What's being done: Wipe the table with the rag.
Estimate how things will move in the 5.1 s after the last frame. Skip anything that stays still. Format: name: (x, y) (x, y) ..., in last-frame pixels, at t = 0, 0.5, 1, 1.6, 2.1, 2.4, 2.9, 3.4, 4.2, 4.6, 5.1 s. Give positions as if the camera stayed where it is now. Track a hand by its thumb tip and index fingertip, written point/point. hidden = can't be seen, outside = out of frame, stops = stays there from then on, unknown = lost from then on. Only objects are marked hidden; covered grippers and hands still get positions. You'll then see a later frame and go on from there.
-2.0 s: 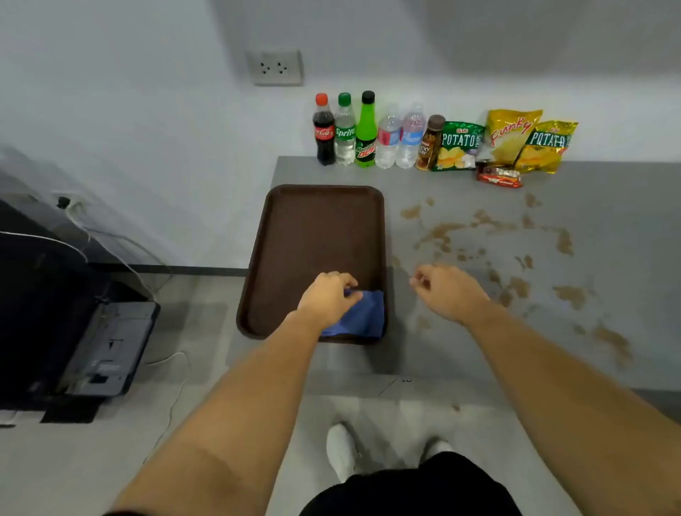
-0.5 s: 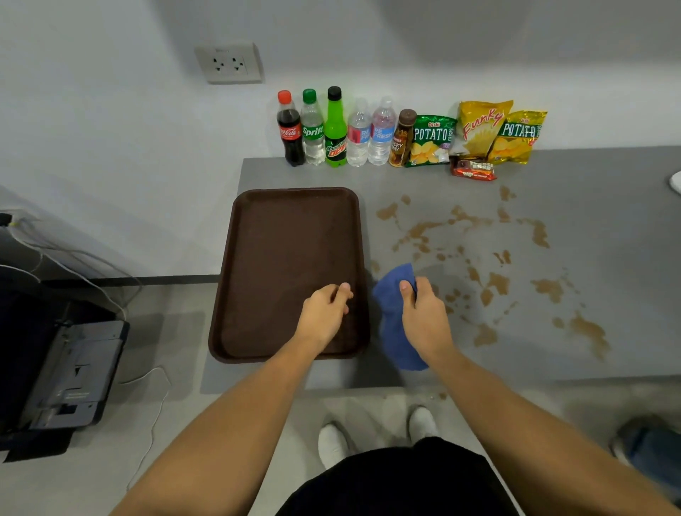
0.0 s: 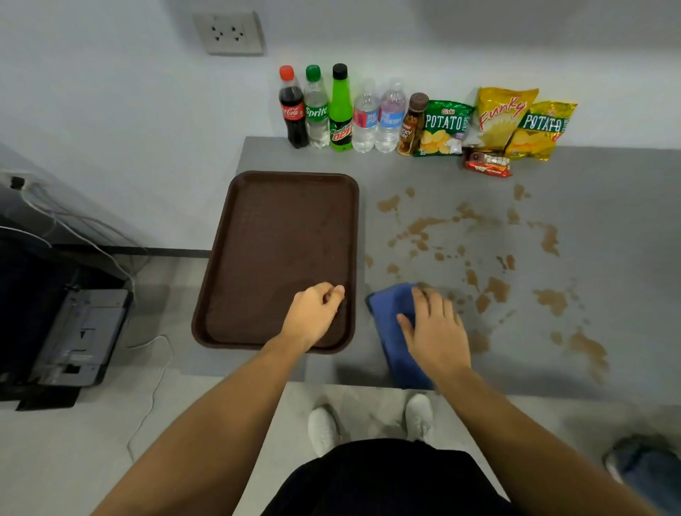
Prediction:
blue rag: (402, 334) (400, 301) (462, 319) (430, 285) (478, 334) (458, 307) (524, 311) (494, 309) (510, 330) (557, 313) (559, 341)
left hand: (338, 285)/(339, 302) (350, 273)/(349, 290) (377, 273)/(368, 298) (379, 275)/(374, 298) (387, 282)/(383, 298) (403, 291)/(396, 290) (428, 309)/(414, 279) (427, 309)/(414, 278) (434, 313)/(419, 281) stops
right hand: (404, 316)/(421, 292) (383, 307)/(381, 278) (444, 318)/(449, 290) (416, 289)/(412, 264) (455, 334)/(464, 306) (437, 309)/(438, 281) (504, 309)/(512, 283) (469, 304)/(480, 279) (484, 325)/(495, 298) (540, 317)/(535, 288) (534, 330)/(546, 305)

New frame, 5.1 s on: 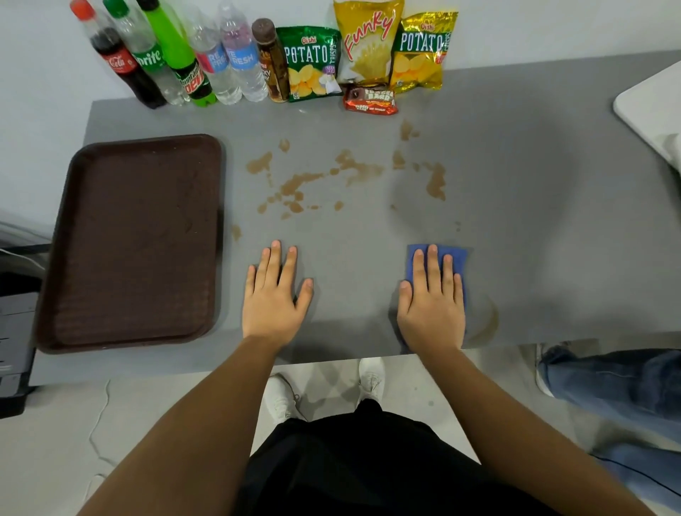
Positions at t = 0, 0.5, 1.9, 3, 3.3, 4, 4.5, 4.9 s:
blue rag: (435, 293) (493, 299) (413, 269) (351, 225) (391, 221) (306, 274) (303, 276) (285, 288)
left hand: (305, 281)/(288, 248) (305, 280)/(288, 248) (304, 281)/(288, 248) (304, 281)/(287, 248) (305, 280)/(288, 248) (271, 268)/(271, 249) (319, 257)/(297, 230) (298, 276)/(277, 249)
right hand: (409, 285)/(425, 255) (471, 293)/(481, 262) (388, 268)/(397, 236) (332, 231)/(328, 203) (371, 220)/(377, 193) (280, 274)/(291, 242) (355, 228)/(360, 212) (355, 228)/(371, 200)

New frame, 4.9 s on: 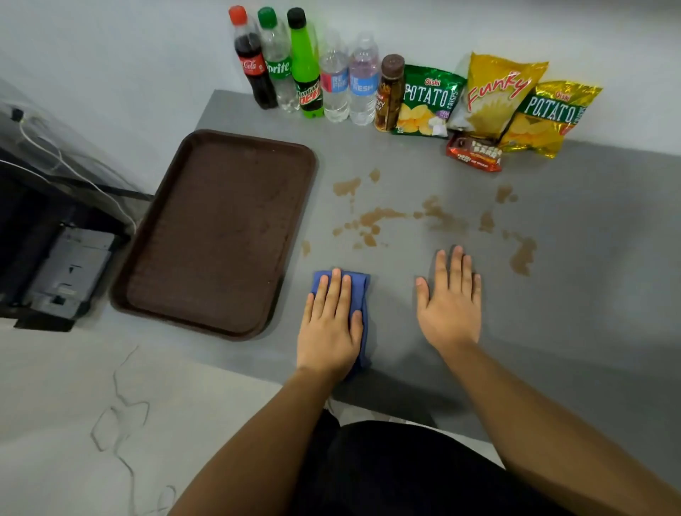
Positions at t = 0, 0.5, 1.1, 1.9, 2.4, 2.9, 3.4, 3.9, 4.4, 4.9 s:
blue rag: (338, 318) (336, 248) (335, 259) (354, 263) (366, 193) (351, 252) (375, 212) (406, 236) (407, 228) (467, 249)
left hand: (354, 310)/(342, 277) (352, 241)/(339, 212) (354, 255)/(347, 225) (373, 261)/(370, 230) (387, 186)/(382, 158) (371, 250)/(367, 220) (397, 204)/(393, 176) (393, 227)/(385, 201) (363, 231)/(353, 204) (364, 232)/(354, 204)
right hand: (425, 280)/(448, 255) (424, 280)/(449, 253) (425, 281)/(449, 252) (424, 280)/(449, 251) (425, 279)/(450, 252) (425, 280)/(449, 251) (424, 280)/(449, 251) (441, 270)/(452, 252) (389, 214)/(402, 188) (451, 235)/(468, 210)

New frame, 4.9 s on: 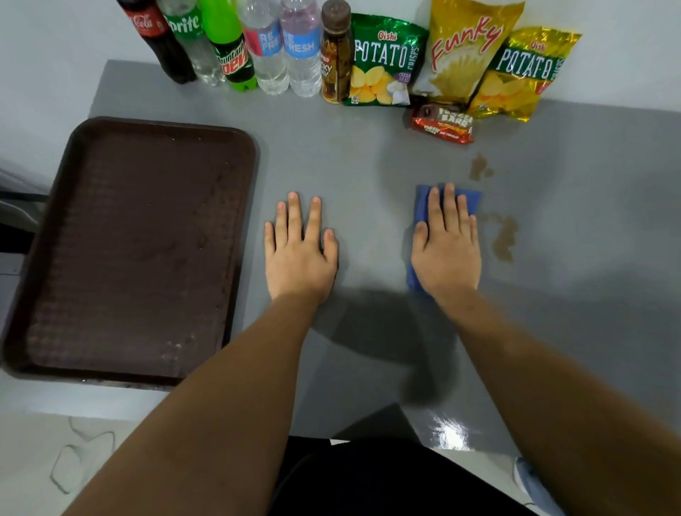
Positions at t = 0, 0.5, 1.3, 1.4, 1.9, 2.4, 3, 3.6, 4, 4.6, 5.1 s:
blue rag: (445, 238) (407, 233) (424, 284) (428, 263) (504, 266) (440, 239) (490, 227) (499, 182) (491, 251) (450, 233) (416, 345)
left hand: (325, 232)/(309, 199) (324, 232)/(310, 199) (325, 232)/(311, 201) (324, 232)/(310, 201) (326, 231)/(311, 200) (325, 231)/(311, 200) (324, 230)/(311, 198) (324, 231)/(311, 199) (324, 231)/(311, 199) (325, 232)/(311, 201) (320, 234)/(307, 214)
right hand: (426, 225)/(442, 193) (383, 224)/(391, 189) (400, 273)/(412, 238) (405, 253)/(415, 217) (484, 250)/(509, 221) (416, 227)/(430, 193) (474, 208)/(498, 184) (490, 163)/(509, 140) (472, 234)/(495, 210) (429, 221)/(440, 189) (391, 331)/(407, 295)

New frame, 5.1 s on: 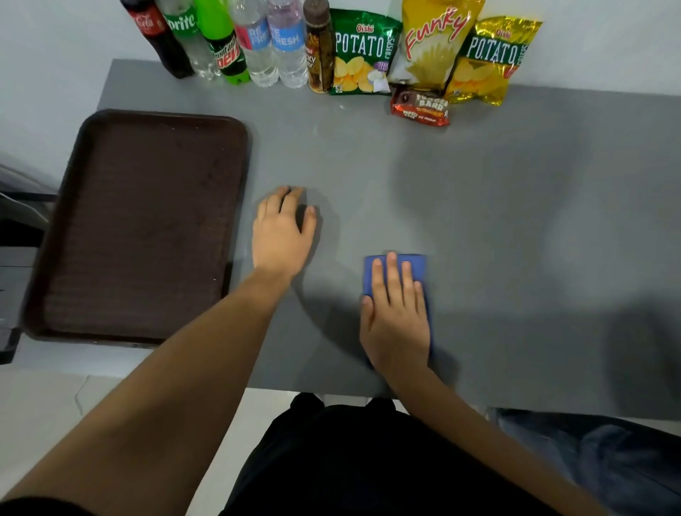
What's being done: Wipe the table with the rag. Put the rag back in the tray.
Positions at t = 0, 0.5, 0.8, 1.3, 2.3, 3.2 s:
blue rag: (396, 309) (408, 286) (381, 329) (275, 305) (265, 281) (146, 298)
left hand: (307, 209)/(296, 193) (247, 256)/(242, 290) (198, 280)/(192, 322) (163, 279)/(152, 320) (164, 287)/(177, 294) (98, 292)/(105, 299)
right hand: (373, 296)/(388, 263) (387, 280)/(394, 245) (358, 324)/(363, 287) (251, 306)/(254, 268) (251, 240)/(258, 232) (186, 281)/(196, 283)

